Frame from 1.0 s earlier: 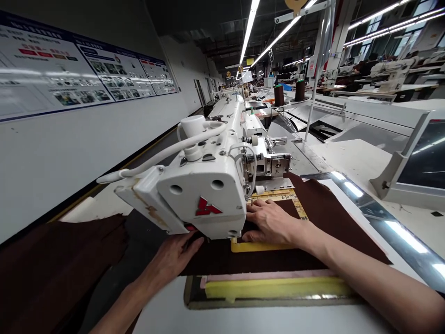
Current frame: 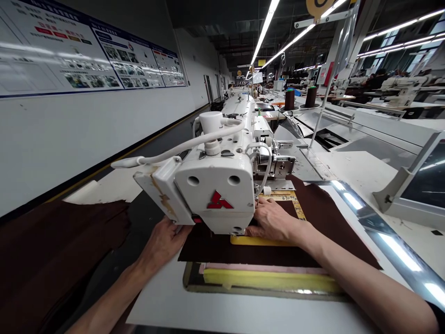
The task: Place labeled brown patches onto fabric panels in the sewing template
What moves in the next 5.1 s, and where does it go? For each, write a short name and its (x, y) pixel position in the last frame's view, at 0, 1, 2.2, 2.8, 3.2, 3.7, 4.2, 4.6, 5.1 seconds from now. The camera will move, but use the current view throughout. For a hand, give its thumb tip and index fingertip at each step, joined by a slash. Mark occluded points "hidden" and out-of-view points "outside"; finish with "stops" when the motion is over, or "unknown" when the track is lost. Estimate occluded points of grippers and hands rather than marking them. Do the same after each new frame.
large brown fabric panel: (273, 225) (275, 234) (278, 270) (276, 276) (276, 275) (275, 273) (275, 267) stops
brown patch with white label: (266, 221) (269, 229) (275, 264) (274, 268) (275, 268) (274, 267) stops
yellow sewing template frame: (268, 219) (270, 227) (276, 263) (275, 267) (276, 266) (274, 265) (275, 259) stops
left hand: (193, 224)/(190, 233) (189, 223)/(189, 227) (194, 233)/(199, 227) (234, 258)/(239, 257) (235, 258)/(241, 237) (241, 253)/(239, 236) (263, 269)/(266, 245) (280, 280)/(274, 250) (288, 287)/(286, 254)
right hand: (244, 233)/(243, 218) (244, 244)/(241, 223) (240, 291)/(239, 253) (240, 295)/(238, 256) (246, 279)/(243, 258) (267, 274)/(264, 247) (289, 268)/(285, 244) (312, 257)/(303, 241) (315, 255)/(302, 245)

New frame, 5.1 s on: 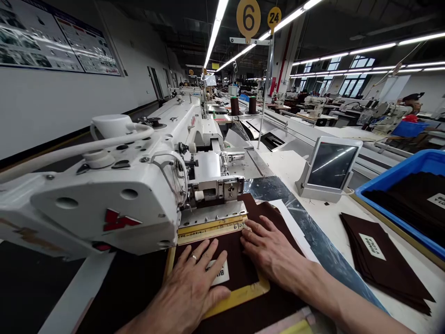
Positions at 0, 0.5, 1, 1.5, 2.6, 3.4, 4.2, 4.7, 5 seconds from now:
large brown fabric panel: (216, 276) (215, 276) (214, 277) (217, 278) (213, 284) (207, 285) (185, 291) (167, 298) (154, 302)
brown patch with white label: (215, 271) (215, 272) (214, 272) (216, 273) (214, 278) (208, 278) (188, 285) (172, 289) (161, 293)
yellow sewing template frame: (214, 268) (213, 269) (213, 268) (215, 269) (214, 274) (208, 274) (187, 282) (172, 286) (159, 291)
left hand: (226, 290)/(227, 257) (230, 310)/(226, 255) (232, 314)/(227, 255) (232, 333)/(226, 256) outside/(223, 260) outside/(218, 261) outside/(203, 264) outside/(197, 266) outside/(194, 266)
right hand: (249, 250)/(240, 243) (248, 250)/(236, 240) (233, 266)/(234, 242) (233, 267)/(236, 241) (230, 277)/(233, 244) (224, 277)/(226, 246) (206, 281)/(211, 251) (194, 283)/(200, 256) (187, 286)/(192, 258)

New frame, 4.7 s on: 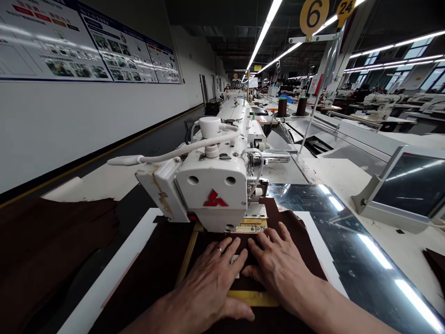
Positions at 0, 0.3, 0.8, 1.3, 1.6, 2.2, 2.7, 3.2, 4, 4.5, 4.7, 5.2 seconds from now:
large brown fabric panel: (224, 269) (214, 268) (200, 268) (183, 270) (180, 271) (183, 266) (184, 269) (186, 266) (185, 264) (187, 256) (188, 251) (195, 238)
brown patch with white label: (227, 263) (219, 263) (206, 263) (192, 264) (189, 264) (193, 258) (192, 260) (194, 258) (194, 257) (194, 250) (195, 245) (200, 234)
yellow sewing template frame: (227, 261) (218, 261) (205, 262) (191, 263) (188, 263) (193, 258) (192, 259) (193, 258) (193, 257) (193, 249) (194, 244) (199, 233)
left hand: (249, 325)/(246, 251) (245, 325)/(243, 250) (234, 326)/(238, 259) (222, 327)/(230, 255) (219, 329)/(229, 256) (225, 269)/(234, 242) (222, 278)/(232, 243) (217, 278)/(231, 252) (218, 274)/(231, 249) (215, 266)/(228, 253) (206, 282)/(221, 267) (211, 262)/(224, 250)
right hand: (245, 265)/(249, 243) (240, 265)/(242, 243) (232, 261)/(232, 249) (220, 262)/(224, 253) (229, 268)/(224, 260) (239, 298)/(232, 294) (227, 305)/(229, 300) (224, 303)/(228, 299) (225, 297)/(230, 296) (228, 286)/(233, 289) (229, 277)/(233, 280) (230, 261)/(235, 262)

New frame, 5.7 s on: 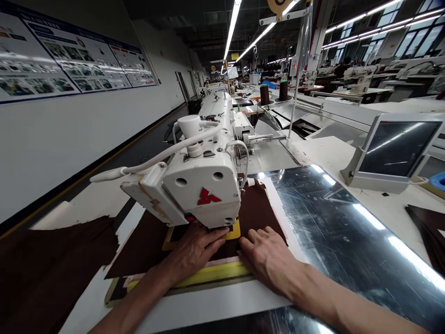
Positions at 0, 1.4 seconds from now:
left hand: (221, 243)/(230, 230) (151, 260)/(138, 261)
right hand: (245, 253)/(244, 250) (278, 217)/(276, 219)

